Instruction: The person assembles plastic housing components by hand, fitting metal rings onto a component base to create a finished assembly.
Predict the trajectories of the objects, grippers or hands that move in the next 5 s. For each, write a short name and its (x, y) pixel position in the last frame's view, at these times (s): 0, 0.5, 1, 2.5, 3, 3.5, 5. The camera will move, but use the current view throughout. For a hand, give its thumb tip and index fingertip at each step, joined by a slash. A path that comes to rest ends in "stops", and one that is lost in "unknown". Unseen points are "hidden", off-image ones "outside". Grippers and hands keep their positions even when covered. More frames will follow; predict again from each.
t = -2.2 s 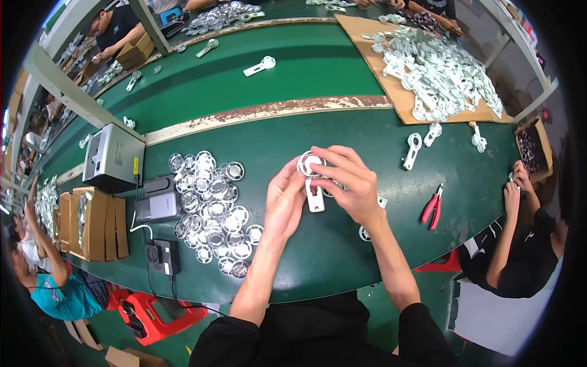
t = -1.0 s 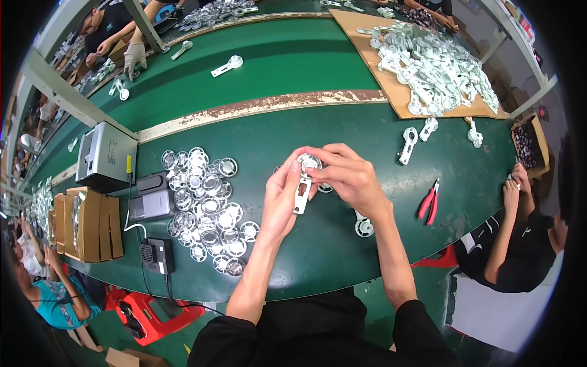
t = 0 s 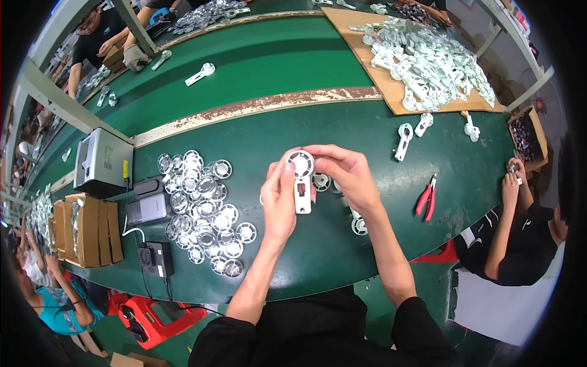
white plastic fan housing: (302, 183) (302, 183) (304, 187) (307, 183) (308, 174) (337, 189) (297, 224)
left hand: (289, 165)/(301, 152) (287, 165)/(301, 152) (297, 169)/(304, 159) (299, 166)/(307, 153) (301, 174)/(301, 154) (328, 188)/(331, 168) (290, 168)/(301, 153)
right hand: (314, 169)/(307, 152) (317, 163)/(307, 150) (306, 171)/(304, 161) (313, 168)/(307, 155) (309, 177)/(312, 156) (346, 138)/(327, 170) (309, 161)/(293, 184)

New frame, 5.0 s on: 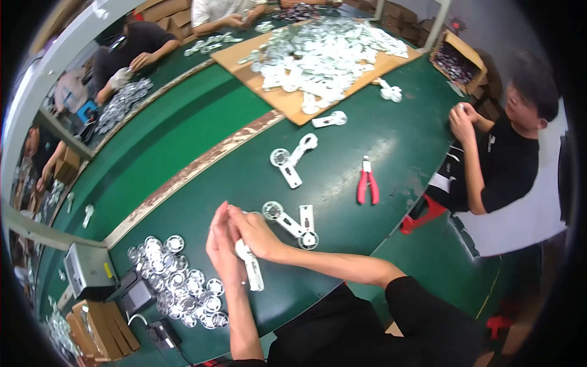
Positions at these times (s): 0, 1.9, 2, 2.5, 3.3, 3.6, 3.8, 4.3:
white plastic fan housing: (249, 263) (258, 237) (252, 230) (247, 231) (247, 239) (245, 238) (257, 225) (251, 225)
shiny metal ring grille: hidden (259, 218) (253, 212) (248, 213) hidden hidden hidden hidden
left hand: (219, 222)/(227, 204) (249, 226)/(250, 209) (244, 224)/(249, 209) (236, 224)/(246, 213) (245, 225)/(235, 207) (238, 222)/(233, 212) (254, 221)/(246, 214) (258, 225)/(253, 220)
right hand: (234, 209)/(234, 231) (251, 176)/(254, 204) (254, 171)/(254, 203) (251, 174)/(252, 204) (234, 196)/(239, 197) (235, 187)/(242, 197) (249, 183)/(252, 197) (247, 185)/(253, 203)

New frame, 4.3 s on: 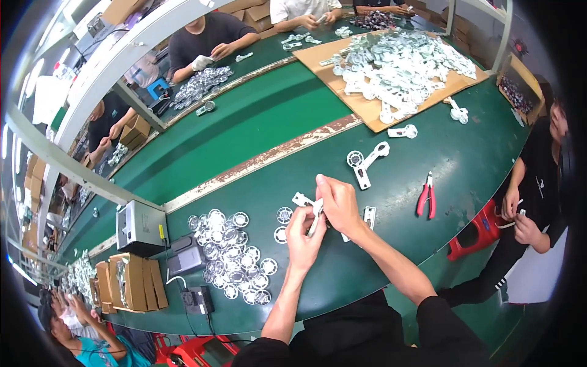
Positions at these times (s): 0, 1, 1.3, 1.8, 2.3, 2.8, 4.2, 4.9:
white plastic fan housing: (316, 216) (316, 264) (314, 262) (308, 214) (296, 206) (300, 192) (191, 159) (191, 159)
white plastic fan housing: (304, 201) (304, 201) (304, 201) (304, 201) (304, 201) (304, 201) (304, 201) (248, 213)
shiny metal ring grille: hidden hidden hidden hidden (296, 195) (305, 179) (240, 131) (240, 131)
left hand: (322, 217)/(319, 212) (288, 220)/(307, 215) (292, 216)/(309, 213) (311, 213)/(311, 197) (306, 208)/(293, 189) (297, 206)/(291, 191) (305, 218)/(311, 194) (231, 215)/(230, 197)
right hand: (321, 178)/(322, 196) (301, 215)/(301, 235) (304, 213)/(302, 233) (314, 182)/(315, 186) (306, 199)/(302, 185) (319, 182)/(318, 167) (309, 147)/(306, 144) (313, 212)/(305, 204)

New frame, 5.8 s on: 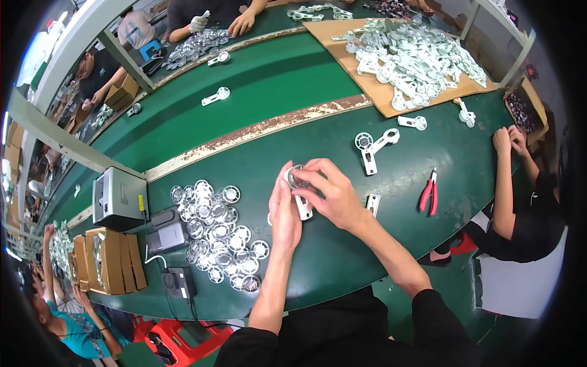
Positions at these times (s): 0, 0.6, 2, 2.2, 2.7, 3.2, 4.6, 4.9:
white plastic fan housing: (301, 195) (300, 197) (307, 196) (305, 193) (307, 192) (300, 123) (262, 93) (262, 93)
white plastic fan housing: (352, 221) (352, 221) (352, 221) (352, 221) (352, 221) (352, 221) (333, 217) (305, 203)
shiny metal ring grille: (298, 177) (298, 180) (306, 185) (304, 182) (306, 143) (307, 109) hidden hidden
shiny metal ring grille: (271, 218) (271, 218) (271, 218) (271, 218) (271, 218) (271, 218) (343, 197) (329, 178)
left hand: (279, 179)/(292, 163) (279, 180)/(301, 168) (300, 187)/(305, 174) (299, 187)/(302, 173) (307, 196)/(306, 179) (268, 182)/(267, 169) (339, 207)/(326, 182) (313, 189)/(305, 168)
right hand: (303, 188)/(297, 174) (308, 192)/(300, 179) (307, 195)/(306, 175) (306, 194)/(306, 175) (314, 199)/(311, 181) (321, 118)/(316, 115) (341, 188)/(340, 183) (331, 172)/(323, 161)

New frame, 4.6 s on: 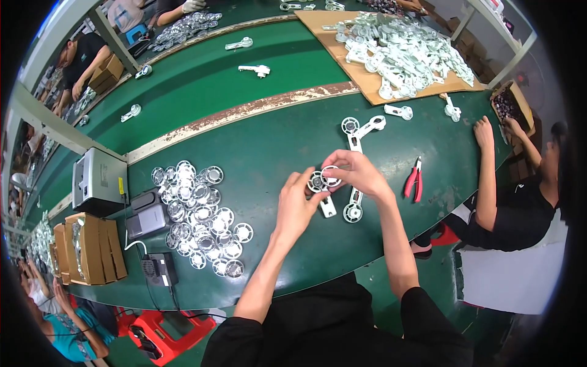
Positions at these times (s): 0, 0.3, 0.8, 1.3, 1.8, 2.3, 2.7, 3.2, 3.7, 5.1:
white plastic fan housing: (323, 195) (296, 177) (304, 178) (303, 181) (298, 178) (299, 178) (298, 177) (296, 179) (294, 177) (342, 184)
shiny metal ring grille: (331, 176) (319, 155) (307, 163) (303, 167) (295, 166) (297, 164) (298, 165) (295, 166) (294, 165) hidden
left hand: (324, 191)/(310, 166) (298, 171)/(290, 151) (290, 165)/(301, 153) (298, 169)/(304, 156) (290, 167)/(299, 156) (288, 165)/(302, 158) (292, 166)/(301, 155) (292, 167)/(296, 155) (279, 162)/(295, 152) (336, 199)/(334, 177)
right hand: (326, 171)/(325, 167) (317, 154)/(309, 144) (311, 160)/(303, 148) (306, 165)/(300, 154) (302, 172)/(299, 155) (302, 170)/(304, 160) (304, 171)/(304, 160) (299, 171)/(298, 160) (314, 158)/(300, 155) (359, 148)/(343, 176)

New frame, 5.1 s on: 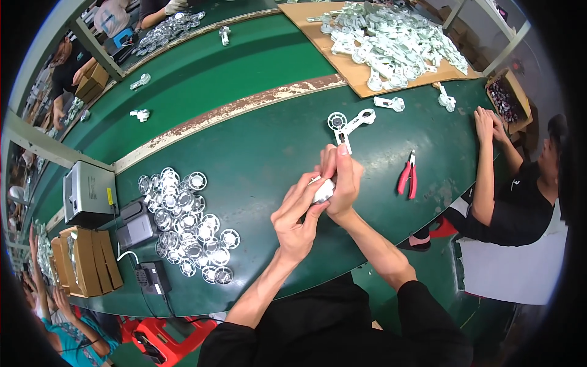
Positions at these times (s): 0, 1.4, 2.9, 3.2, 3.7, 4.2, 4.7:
white plastic fan housing: (322, 191) (296, 225) (302, 195) (307, 195) (264, 163) (177, 109) (177, 109)
white plastic fan housing: (340, 132) (340, 132) (340, 132) (340, 132) (340, 132) (339, 132) (256, 150)
shiny metal ring grille: hidden hidden (298, 177) (304, 177) (256, 148) (173, 114) (173, 114)
left hand: (323, 201)/(320, 178) (268, 194)/(292, 178) (292, 181)/(292, 168) (297, 181)/(296, 170) (239, 169)/(239, 156) (267, 166)/(273, 157) (264, 167)/(270, 155)
right hand: (345, 146)/(330, 176) (279, 185)/(282, 203) (301, 150)/(305, 168) (305, 151)/(306, 165) (289, 134)/(286, 133) (342, 145)/(342, 123) (247, 168)/(246, 159)

